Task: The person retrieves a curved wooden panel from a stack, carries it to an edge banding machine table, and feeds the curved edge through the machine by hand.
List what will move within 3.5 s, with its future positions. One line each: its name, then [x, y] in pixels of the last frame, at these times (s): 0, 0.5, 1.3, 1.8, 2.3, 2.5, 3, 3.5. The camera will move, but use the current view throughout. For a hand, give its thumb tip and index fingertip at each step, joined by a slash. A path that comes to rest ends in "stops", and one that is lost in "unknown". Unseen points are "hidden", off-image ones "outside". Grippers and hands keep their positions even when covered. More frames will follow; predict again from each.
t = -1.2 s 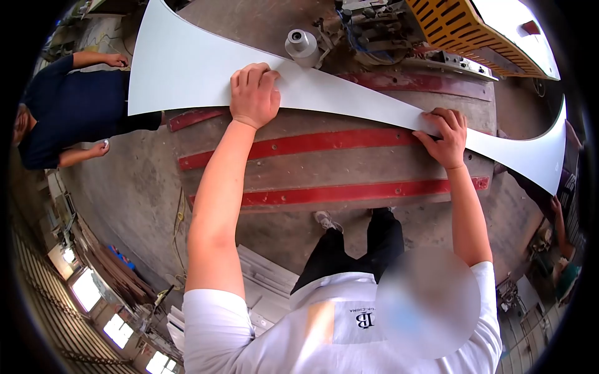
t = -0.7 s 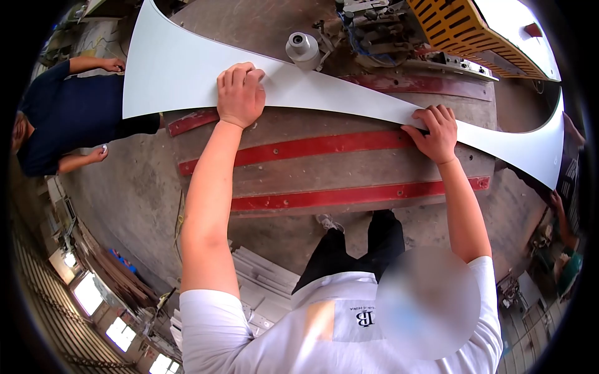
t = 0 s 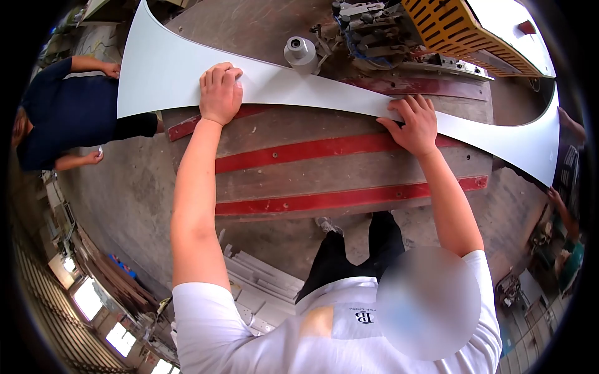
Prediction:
long white curved wooden panel: [367, 102] [358, 97] [339, 89] [340, 91] [321, 86] [315, 86] [314, 85] [304, 82]
left hand: [238, 83]/[240, 72] [337, 86]/[330, 90] [270, 64]/[268, 68] [251, 58]/[249, 54] [268, 75]/[264, 69] [295, 96]/[295, 86] [280, 92]/[280, 85] [263, 88]/[264, 80]
right hand: [383, 117]/[395, 108] [368, 110]/[380, 100] [384, 108]/[395, 102] [366, 108]/[378, 102] [348, 103]/[358, 99] [341, 102]/[352, 98] [407, 118]/[419, 115] [390, 114]/[403, 113]

